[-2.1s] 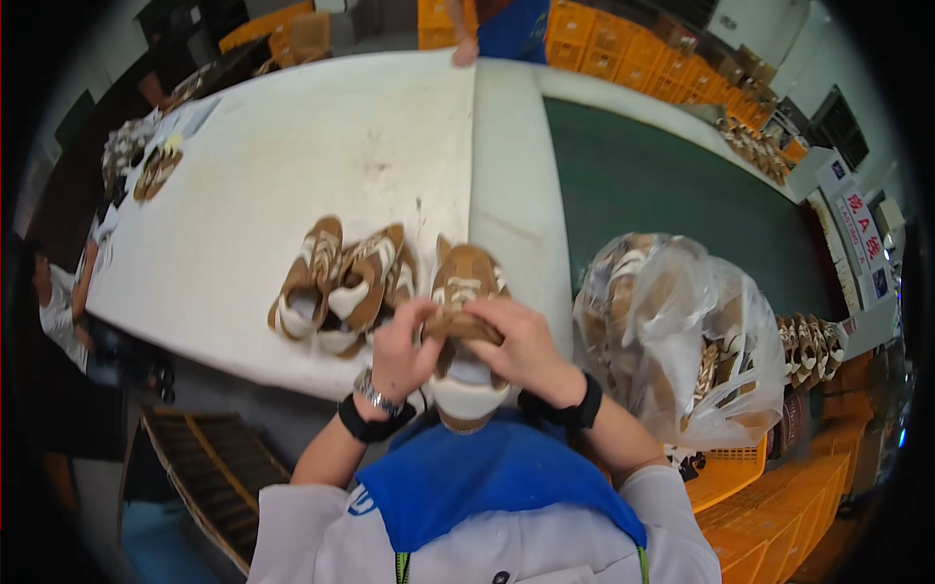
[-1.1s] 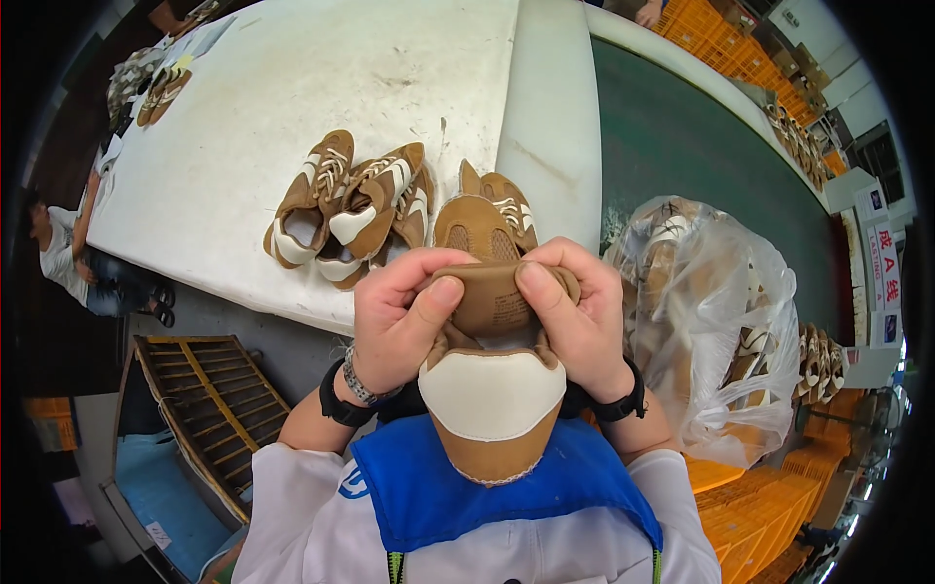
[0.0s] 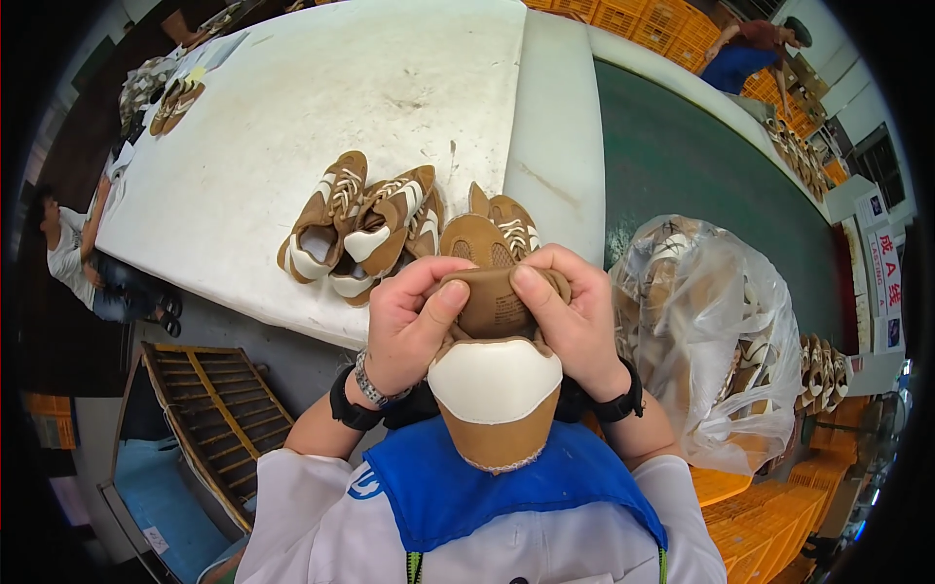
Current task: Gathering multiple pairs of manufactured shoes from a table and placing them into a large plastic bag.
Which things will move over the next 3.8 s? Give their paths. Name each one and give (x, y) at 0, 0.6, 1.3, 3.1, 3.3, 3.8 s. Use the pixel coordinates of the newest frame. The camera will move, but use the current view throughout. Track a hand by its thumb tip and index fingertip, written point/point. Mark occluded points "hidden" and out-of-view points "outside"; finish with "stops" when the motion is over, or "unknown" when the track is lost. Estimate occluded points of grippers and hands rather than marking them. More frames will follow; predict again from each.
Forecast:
brown and white sneaker: (489, 336) (472, 257) (509, 259) (521, 253) (568, 223) (569, 188)
brown and white sneaker: (389, 218) (389, 218) (389, 218) (462, 120) (454, 111) (479, 139)
brown and white sneaker: (323, 218) (323, 218) (348, 252) (328, 232) stops
left hand: (459, 287)/(471, 267) (316, 183)/(290, 173) (349, 219)/(367, 238) (466, 144)/(456, 127) (466, 151)/(460, 133) (473, 265)/(482, 230)
right hand: (515, 274)/(512, 284) (497, 245)/(496, 246) (537, 250)/(526, 264) (514, 326)/(513, 309) (566, 277)/(563, 261) (535, 281)/(538, 257)

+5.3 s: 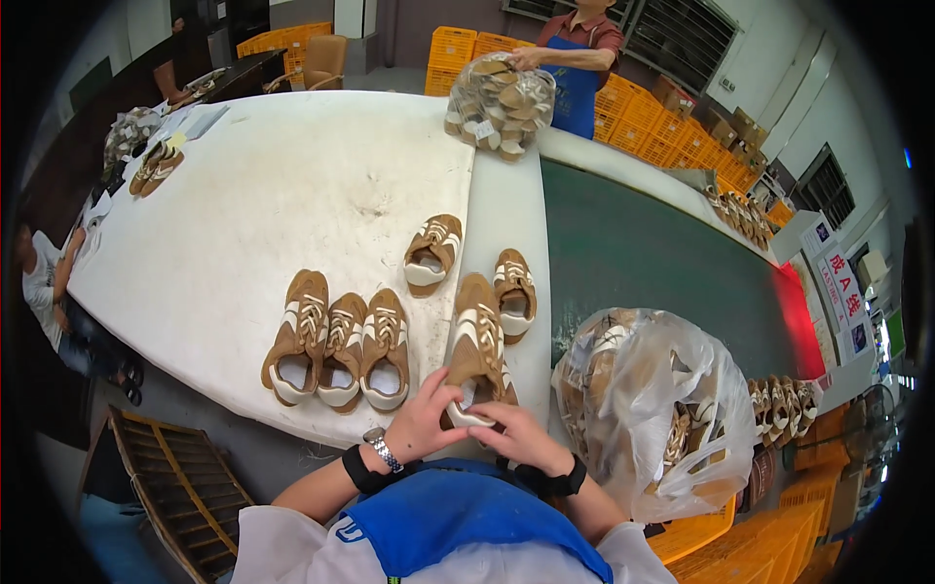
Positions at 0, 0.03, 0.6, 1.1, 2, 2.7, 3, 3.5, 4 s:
brown and white sneaker: (384, 347) (384, 347) (384, 347) (384, 347) (384, 347) (384, 347) (388, 344) (394, 343) (412, 347)
brown and white sneaker: (476, 347) (476, 348) (423, 367) (432, 366) (438, 397) (510, 383) (493, 395) (491, 399) hidden
left hand: (467, 431)/(454, 393) (466, 433)/(456, 394) (415, 375)/(439, 357) (429, 380)/(439, 355) (411, 356)/(417, 336) (381, 352)/(377, 337) (398, 405)/(390, 387) (388, 350)/(390, 336) (430, 370)/(415, 345)
right hand: (475, 432)/(474, 410) (474, 432)/(473, 413) (457, 467)/(468, 451) (435, 475)/(441, 433) (472, 387)/(460, 356) (524, 379)/(518, 349) (515, 408)/(494, 379) (506, 408)/(490, 371) (439, 385)/(418, 339)

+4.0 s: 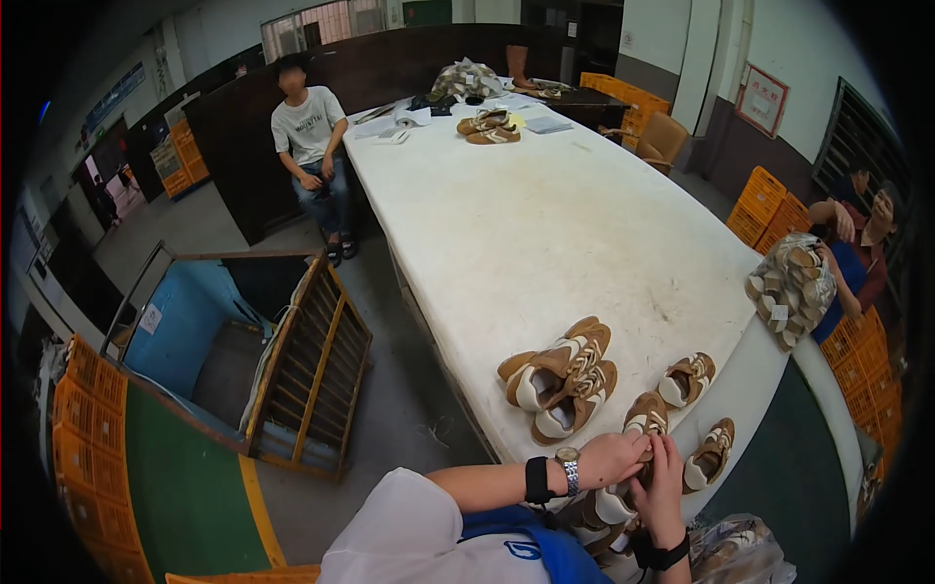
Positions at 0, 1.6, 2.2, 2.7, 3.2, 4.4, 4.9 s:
brown and white sneaker: (709, 454) (709, 454) (709, 454) (709, 454) (709, 454) (709, 454) (680, 492)
brown and white sneaker: (555, 362) (555, 362) (567, 387) (602, 458) (618, 468) (754, 355) (699, 392)
brown and white sneaker: (576, 401) (576, 401) (581, 420) hidden hidden hidden hidden
brown and white sneaker: (640, 442) (662, 503) (652, 516) (638, 493) (654, 489) (781, 401) (712, 445)
left hand: (635, 468)/(644, 443) (555, 341)/(536, 300) (574, 378)/(553, 362) (618, 445)/(620, 446) (625, 450)/(633, 453) (776, 327)/(756, 349) (679, 387)/(670, 380)
right hand: (631, 482)/(653, 441) (699, 491)/(707, 481) (668, 528)/(666, 523) (653, 493)/(634, 491) (654, 492)/(658, 473) (789, 396)/(777, 391) (724, 437)/(716, 446)

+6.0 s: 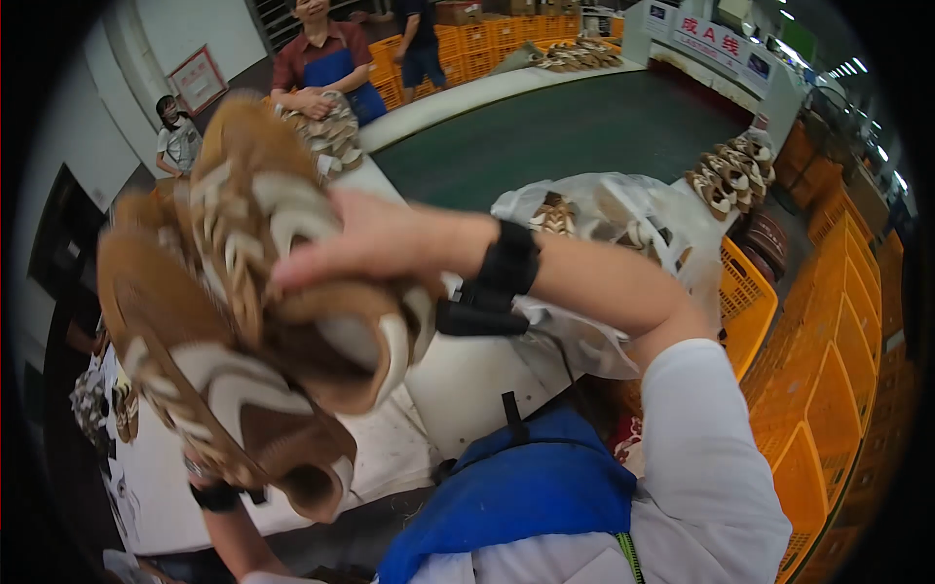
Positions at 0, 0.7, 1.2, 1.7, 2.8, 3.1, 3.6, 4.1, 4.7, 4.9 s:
brown and white sneaker: hidden (622, 266) (588, 242) (590, 248) (577, 260) stops
brown and white sneaker: (299, 248) (664, 270) (636, 237) (630, 230) (621, 236) stops
large clear plastic bag of shoes: (606, 263) (606, 263) (579, 271) (578, 245) (566, 255) (561, 258) (558, 262) (558, 257) (588, 253) (590, 243)
left hand: (278, 484)/(284, 450) (589, 260)/(587, 257) (505, 235)/(488, 211) (479, 173)/(469, 127) (469, 150)/(467, 157) (463, 152)/(459, 161) (460, 158)/(457, 167) (450, 142)/(443, 150) (466, 272)/(474, 261) (501, 247)/(503, 205)
right hand: (285, 278)/(267, 231) (650, 253)/(635, 257) (633, 231)/(619, 233) (631, 240)/(617, 228) (617, 222)/(604, 199) (603, 219)/(597, 210) (607, 202)/(609, 199) (646, 169)/(649, 161) (787, 172)/(772, 153) (705, 242)/(691, 203)

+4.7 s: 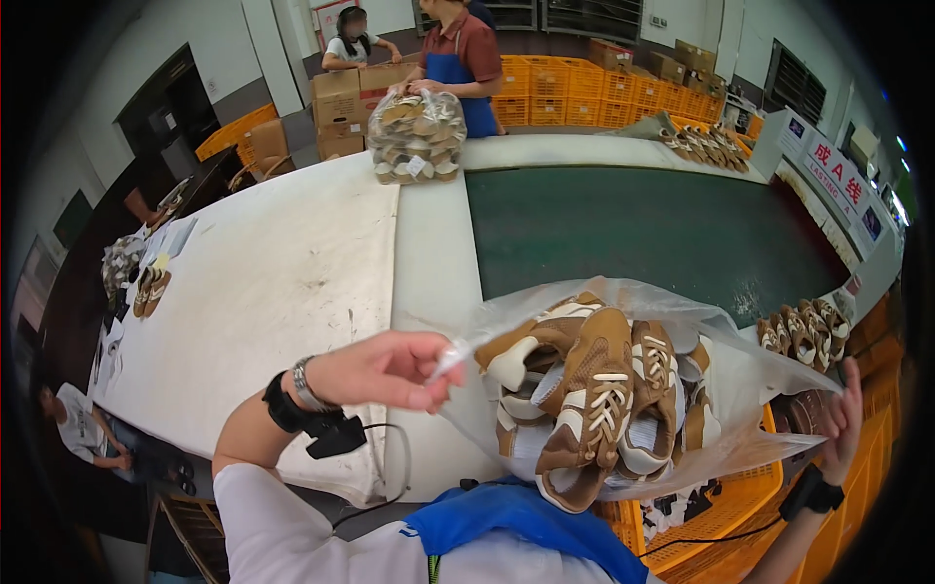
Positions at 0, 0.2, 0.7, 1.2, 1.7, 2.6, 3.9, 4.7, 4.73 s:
large clear plastic bag of shoes: (606, 391) (606, 390) (600, 377) (624, 395) (623, 402) (531, 378) (551, 414) (573, 412) (573, 411)
left hand: (438, 397)/(460, 381) (470, 404)/(515, 338) (482, 379)/(538, 319) (452, 325)/(491, 263) (532, 424)/(576, 355) (342, 225)/(368, 210) (508, 502)/(564, 426) (515, 485)/(573, 470) (514, 480)/(573, 468)
right hand: (848, 393)/(845, 361) (718, 449)/(732, 398) (637, 405)/(617, 376) (829, 366)/(826, 337) (650, 417)/(628, 394) (717, 191)/(697, 175) (671, 267)/(652, 262) (747, 262)/(720, 239) (744, 268)/(716, 246)

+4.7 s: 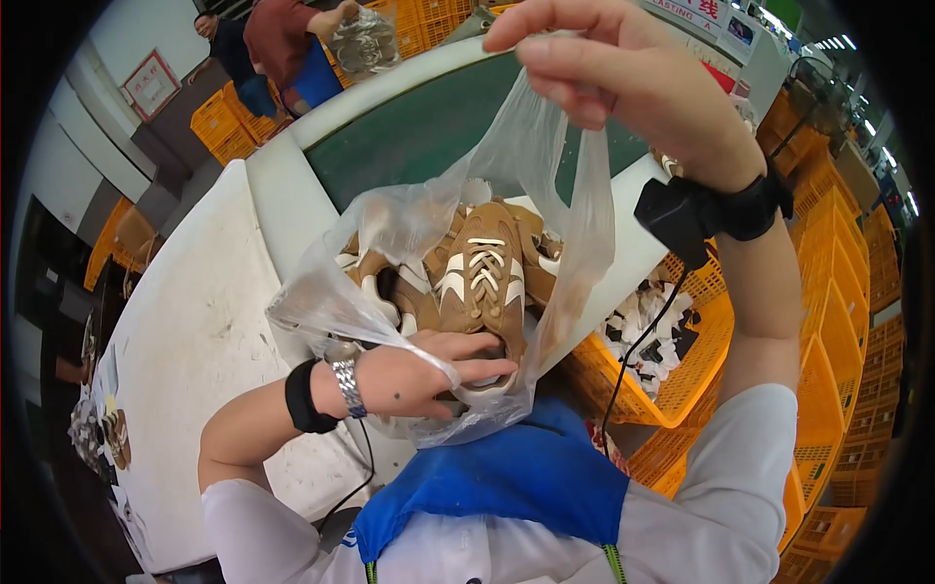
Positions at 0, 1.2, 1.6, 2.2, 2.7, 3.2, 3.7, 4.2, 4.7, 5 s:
large clear plastic bag of shoes: (446, 302) (440, 307) (461, 301) (479, 299) (457, 295) (439, 299) (473, 300) (504, 312) (437, 289) (427, 294)
left hand: (461, 405)/(509, 364) (423, 207)/(437, 242) (400, 196)/(407, 225) (443, 272)/(416, 259) (398, 218)/(404, 217) (408, 302)/(386, 290) (386, 295)/(376, 307) (332, 281)/(341, 261) (309, 268)/(302, 267) (388, 267)/(392, 237)
right hand: (530, 47)/(490, 48) (435, 193)/(391, 129) (453, 241)/(442, 257) (401, 285)/(390, 277) (405, 250)/(412, 278) (412, 245)/(427, 251) (405, 304)/(407, 276) (414, 303)/(421, 298) (513, 274)/(528, 277) (457, 246)/(480, 248)

